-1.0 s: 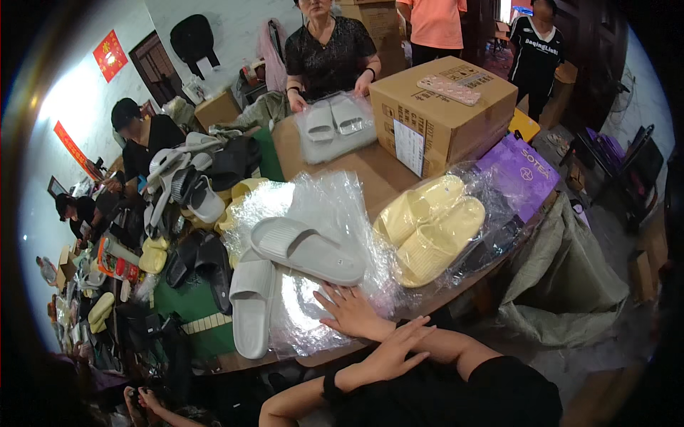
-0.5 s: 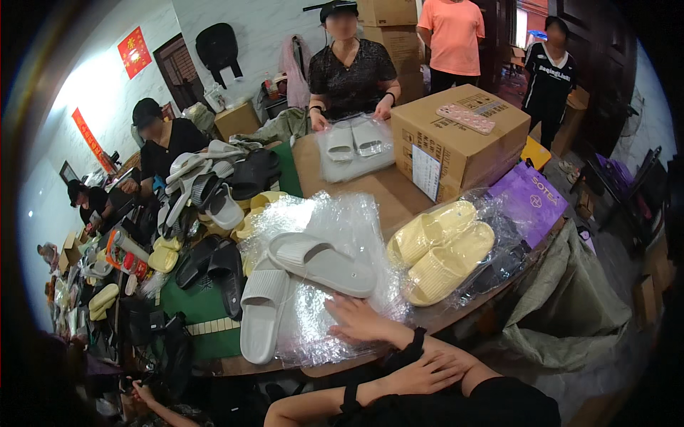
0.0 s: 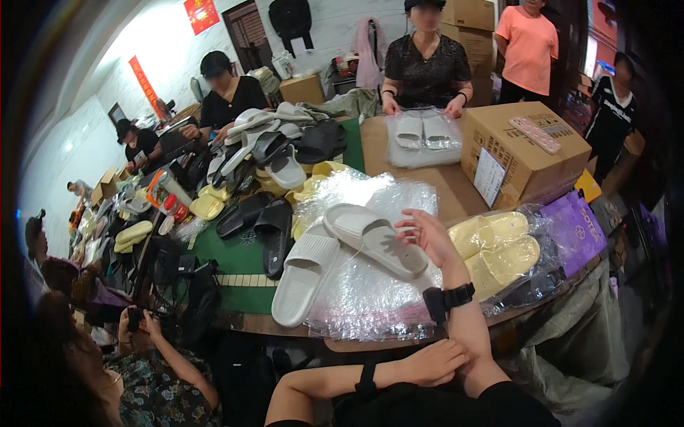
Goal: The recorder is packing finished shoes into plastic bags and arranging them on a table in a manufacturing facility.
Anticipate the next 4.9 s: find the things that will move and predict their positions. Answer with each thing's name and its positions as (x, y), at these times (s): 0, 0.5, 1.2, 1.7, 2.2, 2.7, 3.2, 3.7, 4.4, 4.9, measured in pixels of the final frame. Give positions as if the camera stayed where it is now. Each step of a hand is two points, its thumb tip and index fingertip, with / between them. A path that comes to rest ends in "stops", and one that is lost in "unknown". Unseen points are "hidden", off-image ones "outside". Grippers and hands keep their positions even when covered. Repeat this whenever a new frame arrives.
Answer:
left hand: (451, 375)/(469, 358) (458, 329)/(458, 312) (471, 324)/(470, 297) (472, 326)/(470, 301) (471, 324)/(469, 297) (475, 319)/(470, 296) (471, 318)/(467, 292) (472, 320)/(469, 294) (469, 314)/(479, 311) (476, 308)/(480, 300)
right hand: (414, 215)/(402, 215) (423, 208)/(420, 209) (430, 211)/(426, 213) (433, 209)/(428, 211) stops

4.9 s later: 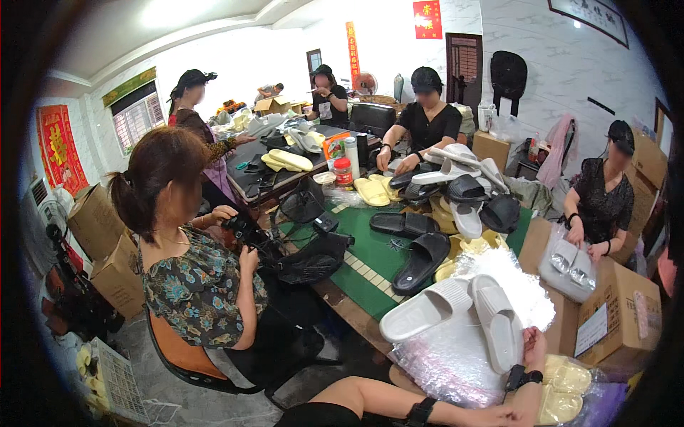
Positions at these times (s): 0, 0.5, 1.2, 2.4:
light gray slide slipper: (498, 321) (498, 321) (484, 311) (470, 330)
left hand: (512, 421)/(517, 418) (513, 422)/(524, 408) (447, 377)/(459, 362) (438, 382)/(447, 368)
right hand: (537, 328)/(533, 328) (536, 328)/(532, 327) (483, 319)/(485, 313) (422, 331)/(435, 309)

